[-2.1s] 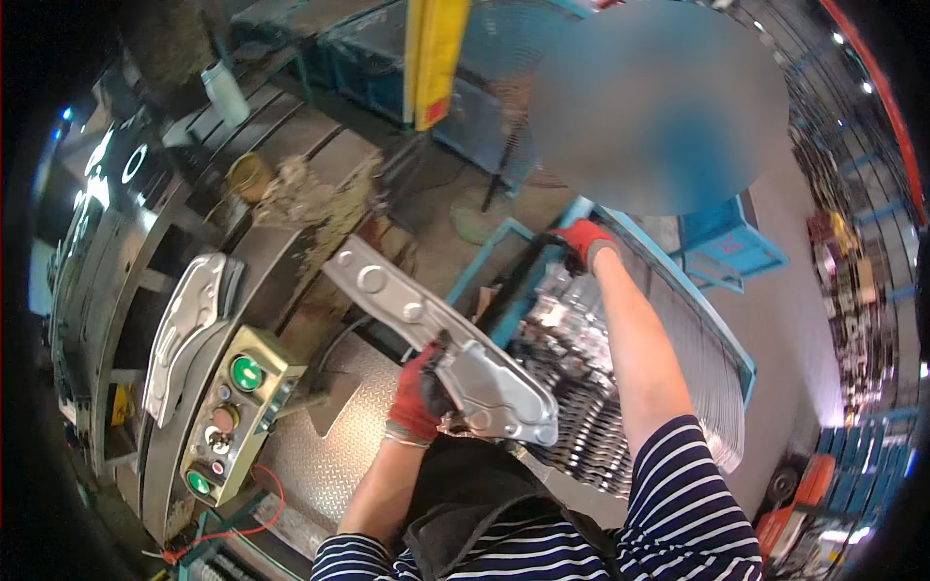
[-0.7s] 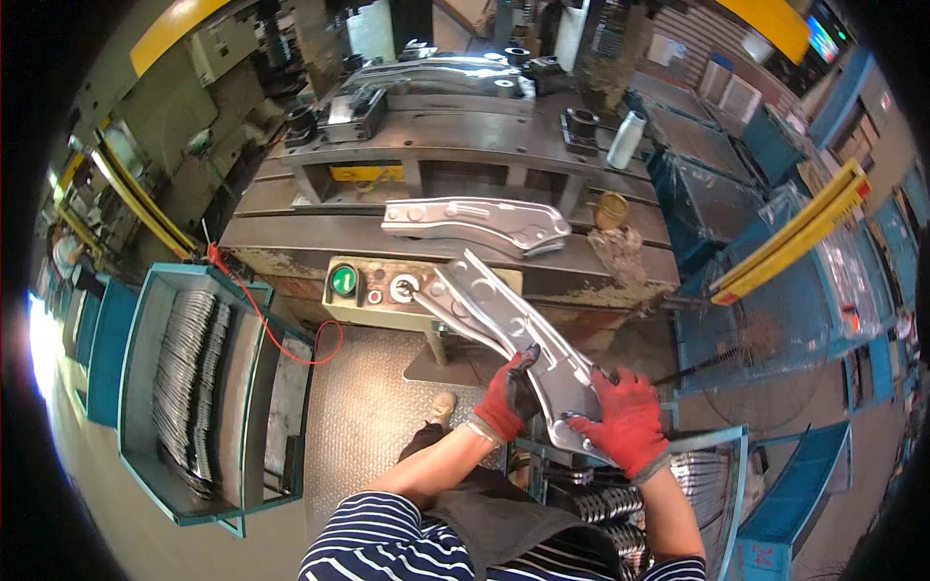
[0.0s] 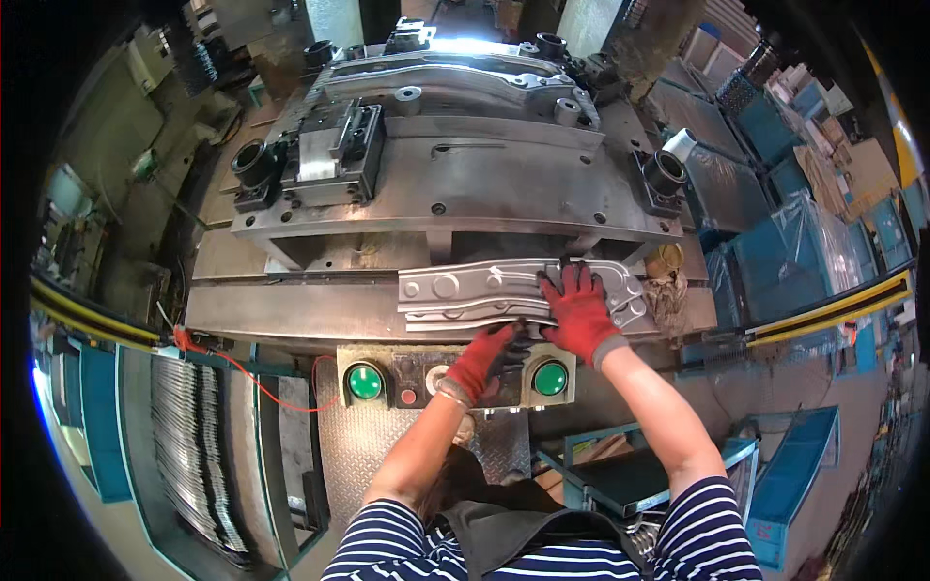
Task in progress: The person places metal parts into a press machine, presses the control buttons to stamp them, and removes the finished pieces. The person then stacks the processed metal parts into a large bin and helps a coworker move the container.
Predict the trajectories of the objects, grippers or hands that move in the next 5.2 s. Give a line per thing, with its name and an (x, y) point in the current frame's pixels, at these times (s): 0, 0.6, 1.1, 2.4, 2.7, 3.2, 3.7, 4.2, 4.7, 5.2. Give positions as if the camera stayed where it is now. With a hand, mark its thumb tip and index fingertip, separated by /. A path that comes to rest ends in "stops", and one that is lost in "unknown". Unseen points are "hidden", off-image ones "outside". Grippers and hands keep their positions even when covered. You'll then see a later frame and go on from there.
stamped silver metal bracket: (443, 76) (443, 76) (443, 76) (443, 76) (443, 76) (450, 72) (421, 82) (300, 323) (340, 299) (340, 299)
stamped silver metal bracket: (520, 288) (534, 283) (542, 281) (601, 179) (591, 169) (596, 190) (604, 210) (612, 200) (501, 199) (309, 290)
left hand: (515, 325)/(527, 327) (499, 312)/(525, 323) (465, 363)/(476, 354) (644, 225)/(622, 177) (624, 273)/(587, 210) (457, 77)/(465, 43) (387, 91)/(403, 34) (293, 329)/(287, 288) (365, 324)/(340, 251) (280, 288)/(275, 263)
right hand: (554, 330)/(548, 279) (557, 339)/(565, 285) (570, 347)/(585, 293) (619, 141)/(597, 133) (588, 178)/(577, 165) (593, 181)/(584, 168) (613, 171)/(596, 169) (611, 178)/(600, 173) (504, 279)/(516, 206) (589, 323)/(616, 287)

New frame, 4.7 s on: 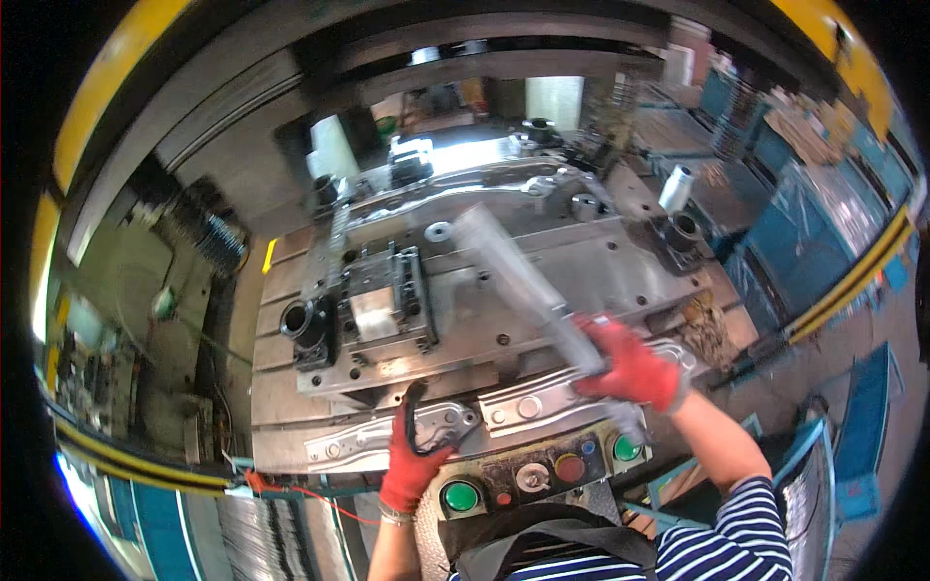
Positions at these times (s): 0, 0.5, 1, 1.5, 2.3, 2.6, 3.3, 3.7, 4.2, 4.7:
stamped silver metal bracket: (552, 312) (392, 432) (421, 478) (417, 490) (414, 478) (388, 471) (373, 471) (361, 474) (361, 479) (374, 481)
thin oil brush: hidden hidden hidden (715, 294) (730, 225) (496, 198) (417, 204) (405, 217) (619, 166) (605, 172)
left hand: (456, 451)/(414, 392) (367, 439)/(353, 415) (414, 481)/(384, 473) (412, 503)/(403, 483) (426, 477)/(384, 447) (406, 477)/(381, 464) (400, 474)/(370, 459) (381, 478)/(341, 446) (361, 475)/(328, 442) (371, 473)/(338, 445)
right hand: (579, 387)/(572, 320) (656, 398)/(670, 358) (697, 300)/(700, 287) (720, 289)/(716, 285) (768, 257)/(751, 239) (516, 211)/(509, 186) (435, 218)/(423, 199) (429, 233)/(417, 213) (629, 178)/(630, 163) (617, 189)/(616, 172)

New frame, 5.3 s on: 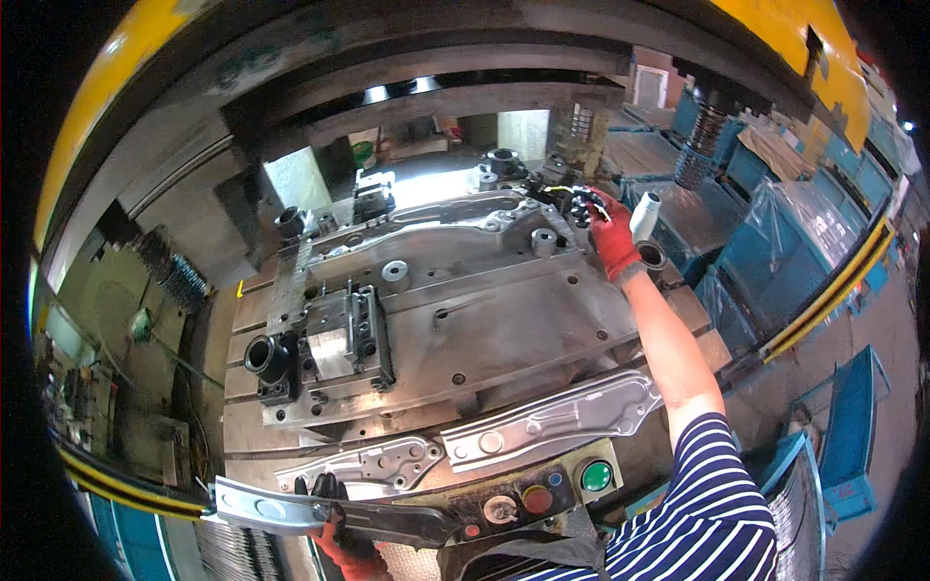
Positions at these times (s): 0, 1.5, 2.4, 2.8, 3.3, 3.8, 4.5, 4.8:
stamped silver metal bracket: (334, 516) (329, 512) (334, 514) (341, 515) (329, 516) (322, 506) (342, 501) (373, 499)
thin oil brush: (578, 193) (402, 218) (425, 216) (451, 212) (424, 224) (422, 227) (702, 293) (691, 325)
left hand: (335, 514)/(302, 483) (346, 517)/(311, 486) (356, 521)/(314, 484) (352, 512)/(316, 481) (337, 512)/(304, 483) (336, 506)/(302, 475) (345, 484)/(316, 460) (357, 506)/(316, 490)
right hand: (585, 205)/(583, 191) (422, 218)/(408, 204) (440, 224)/(432, 207) (467, 229)/(456, 208) (436, 235)/(425, 218) (434, 241)/(422, 222) (701, 297)/(707, 273) (698, 329)/(701, 320)

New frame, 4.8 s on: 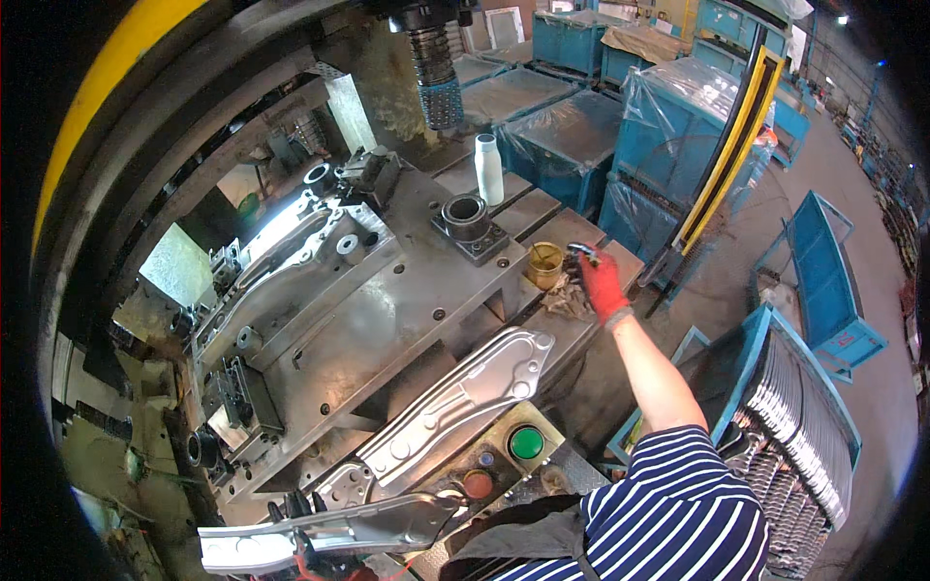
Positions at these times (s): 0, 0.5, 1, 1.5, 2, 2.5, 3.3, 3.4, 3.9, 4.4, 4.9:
stamped silver metal bracket: (327, 533) (326, 492) (287, 357) (262, 269) (262, 282) stops
stamped silver metal bracket: (458, 404) (458, 404) (458, 404) (458, 404) (458, 404) (458, 404) (458, 404) (458, 404) (458, 404) (456, 401) (436, 402)
left hand: (318, 544)/(284, 541) (337, 513)/(332, 495) (364, 485)/(302, 447) (312, 547)/(288, 533) (309, 523)/(293, 503) (408, 538)/(385, 528) (399, 534)/(383, 529) (399, 534)/(382, 529) (405, 535)/(379, 530) (410, 504)/(398, 493) (361, 463)/(363, 454)
right hand: (578, 254)/(580, 242) (577, 282)/(587, 230) (393, 365)/(334, 314) (290, 282)/(264, 263) (317, 321)/(288, 290) (550, 429)/(553, 411) (531, 435)/(537, 414) (531, 436)/(537, 417) (502, 433)/(479, 389) (474, 425)/(428, 400) (456, 421)/(413, 397)

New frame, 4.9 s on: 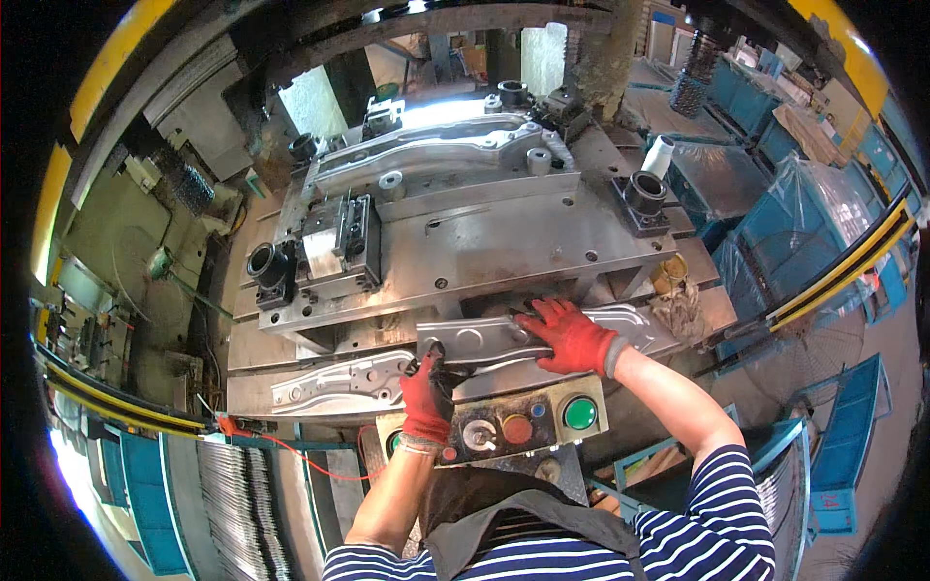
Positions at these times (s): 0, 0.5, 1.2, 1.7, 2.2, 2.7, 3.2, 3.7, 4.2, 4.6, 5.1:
stamped silver metal bracket: (424, 148) (424, 148) (418, 144) (375, 189) (339, 382) (344, 381) (353, 380) stops
stamped silver metal bracket: (530, 334) (602, 227) (589, 225) (606, 246) (601, 222) (498, 135) (432, 142) stops
left hand: (431, 354)/(436, 347) (628, 336)/(571, 224) (429, 151)/(430, 117) (365, 184)/(366, 136) (336, 386)/(332, 350) (351, 407)/(324, 362) (328, 431)/(297, 408) (407, 458)/(390, 440) (400, 453)/(384, 430) stops
right hand: (541, 360)/(518, 318) (600, 181)/(577, 183) (579, 194)/(564, 196) (589, 186)/(576, 190) (587, 186)/(571, 188) (525, 175)/(509, 132) (423, 158)/(405, 142) (624, 365)/(645, 336) (574, 413)/(597, 395) (576, 411)/(595, 396) (565, 404)/(573, 367)

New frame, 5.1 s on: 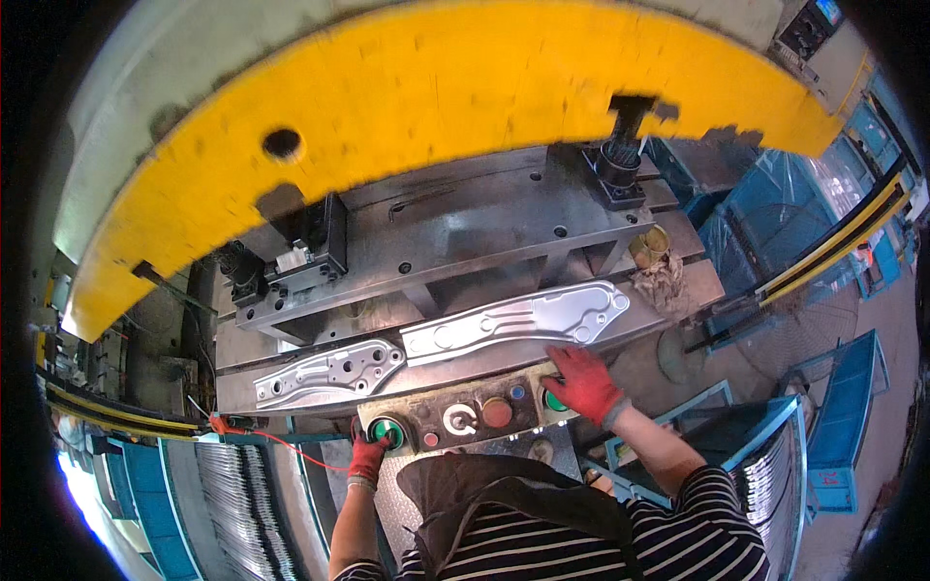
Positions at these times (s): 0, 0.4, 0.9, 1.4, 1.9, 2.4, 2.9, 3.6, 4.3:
stamped silver metal bracket: (396, 131) (396, 131) (396, 131) (393, 136) (371, 149) (323, 378) (336, 372) stops
stamped silver metal bracket: (516, 321) (513, 324) (549, 189) (563, 209) (564, 207) (574, 193) (457, 114) (393, 131) (393, 131)
left hand: (384, 438)/(368, 421) (428, 434)/(397, 394) (607, 282)/(554, 194) (419, 132)/(415, 100) (350, 148)/(352, 107) (309, 383)/(299, 348) (328, 393)/(298, 361) (326, 417)/(299, 395) (391, 436)/(376, 418)
right hand: (545, 385)/(551, 347) (504, 349)/(475, 318) (547, 153)/(530, 150) (564, 163)/(546, 162) (563, 156)/(546, 160) (557, 153)/(546, 158) (467, 144)/(447, 106) (388, 162)/(377, 126) (556, 395)/(590, 369)

